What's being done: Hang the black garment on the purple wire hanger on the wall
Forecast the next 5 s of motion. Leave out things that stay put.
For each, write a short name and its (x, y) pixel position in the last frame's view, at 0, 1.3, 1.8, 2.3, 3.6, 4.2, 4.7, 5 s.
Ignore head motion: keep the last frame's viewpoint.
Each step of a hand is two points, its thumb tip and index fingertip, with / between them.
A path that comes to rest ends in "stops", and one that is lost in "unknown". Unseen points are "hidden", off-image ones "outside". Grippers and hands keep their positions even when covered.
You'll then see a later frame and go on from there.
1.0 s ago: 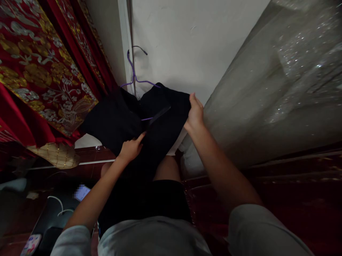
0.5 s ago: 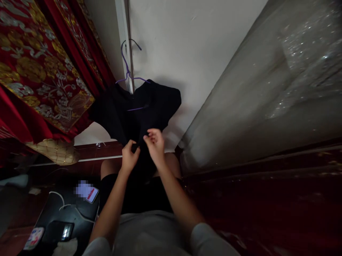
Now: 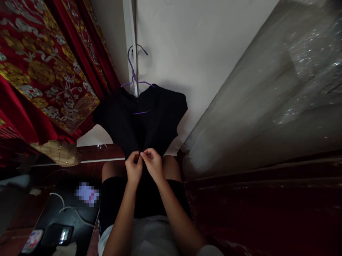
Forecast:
black short-sleeved garment: (141, 129) (143, 133) (140, 132) (139, 134) (147, 138) (145, 142) (151, 127) (147, 128)
purple wire hanger: (134, 80) (134, 80) (134, 80) (134, 80) (141, 79) (139, 77) (130, 78) (129, 78)
left hand: (141, 154)/(142, 155) (140, 106)/(141, 108) (133, 104)/(136, 104) (100, 141)/(102, 145) (111, 124)/(113, 118) (119, 107)/(123, 101) (103, 98)/(104, 98) (106, 97)/(109, 93)
right hand: (142, 152)/(143, 153) (140, 105)/(146, 112) (138, 114)/(142, 119) (146, 145)/(149, 150) (160, 107)/(167, 109) (166, 108)/(168, 102) unknown

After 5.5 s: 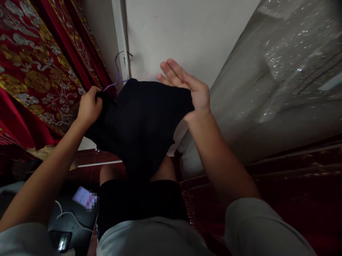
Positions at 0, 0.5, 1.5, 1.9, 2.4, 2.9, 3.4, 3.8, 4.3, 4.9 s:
black short-sleeved garment: (143, 127) (136, 125) (129, 130) (132, 132) (126, 131) (133, 130) (136, 130) (134, 131) (136, 132) (136, 126)
purple wire hanger: (118, 81) (105, 81) (146, 75) (133, 78) (132, 84) stops
left hand: (100, 98)/(104, 94) (103, 90)/(105, 91) (83, 111)/(103, 116) (111, 139)/(110, 138) (112, 150)/(112, 149) (132, 161)/(130, 155) (140, 159)/(143, 159) (138, 152)/(139, 152) (136, 98)/(135, 102) (111, 135)/(113, 140)
right hand: (177, 70)/(166, 73) (175, 45)/(151, 60) (152, 114)/(165, 86) (148, 113)/(155, 82) (137, 134)/(143, 127) (139, 155)/(142, 163) (142, 150)/(141, 156) (125, 87)/(128, 98) (133, 101)/(137, 110) (140, 130)/(140, 135)

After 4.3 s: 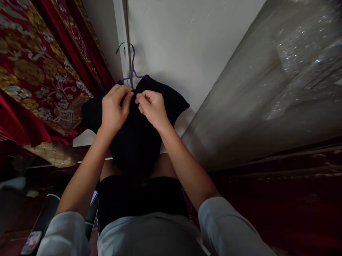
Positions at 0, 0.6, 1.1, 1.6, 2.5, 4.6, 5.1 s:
black short-sleeved garment: (136, 128) (136, 121) (135, 150) (138, 144) (134, 138) (146, 121) (128, 140)
purple wire hanger: (133, 75) (133, 75) (133, 75) (133, 75) (140, 73) (133, 65) (89, 78)
left hand: (136, 91)/(134, 95) (110, 131)/(111, 136) (133, 127)/(134, 127) (118, 148)/(120, 149) (91, 113)/(88, 122) (113, 86)/(112, 78) (109, 75)/(122, 83)
right hand: (133, 94)/(136, 105) (139, 125)/(139, 131) (132, 141)/(129, 136) (138, 107)/(138, 110) (149, 111)/(159, 117) (199, 74)/(188, 84) (150, 168)/(131, 138)

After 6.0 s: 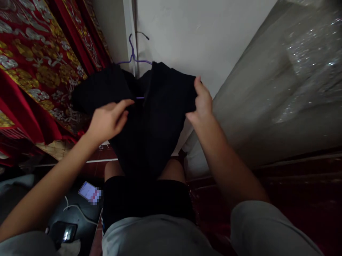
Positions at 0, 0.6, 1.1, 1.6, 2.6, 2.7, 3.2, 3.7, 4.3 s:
black short-sleeved garment: (142, 115) (143, 128) (143, 124) (145, 124) (148, 122) (148, 123) (147, 122) (148, 123) (145, 130)
left hand: (126, 114)/(132, 104) (145, 143)/(143, 144) (149, 147)/(151, 145) (151, 145)/(152, 144) (146, 127)/(147, 129) (151, 135)/(152, 135) (152, 148)/(154, 149) (141, 112)/(143, 115) (139, 101)/(137, 101)
right hand: (198, 74)/(187, 78) (190, 107)/(194, 103) (149, 150)/(151, 146) (149, 148)/(149, 149) (153, 149)/(152, 149) (153, 150)/(153, 148) (154, 149)/(153, 149) (152, 153)/(151, 155) (141, 99)/(141, 100)

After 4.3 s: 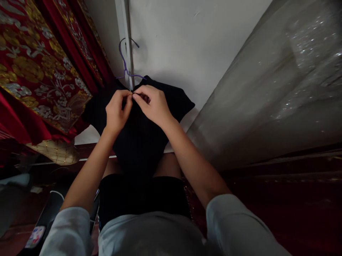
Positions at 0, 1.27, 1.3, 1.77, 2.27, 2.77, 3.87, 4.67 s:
black short-sleeved garment: (139, 128) (140, 125) (140, 125) (146, 116) (141, 131) (130, 135) (138, 161) (117, 143)
left hand: (132, 97)/(130, 98) (139, 99)/(134, 107) (139, 98)/(133, 107) (142, 129)/(140, 132) (130, 84)/(117, 72) (117, 106)/(115, 99) (131, 141)/(134, 140) (75, 122)/(81, 124)
right hand: (133, 95)/(134, 96) (136, 98)/(137, 104) (136, 98)/(137, 104) (185, 61)/(176, 71) (175, 117)/(177, 116) (130, 126)/(131, 120) (123, 154)/(121, 148) (145, 119)/(144, 117)

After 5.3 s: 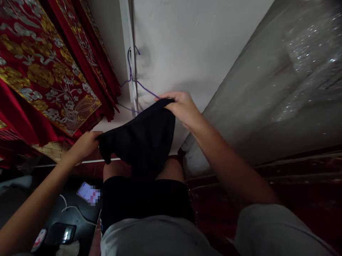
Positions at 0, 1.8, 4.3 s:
black short-sleeved garment: (144, 139) (139, 131) (140, 126)
purple wire hanger: (131, 80) (135, 78) (140, 78)
right hand: (158, 104)/(154, 101) (175, 87)/(173, 94) unknown

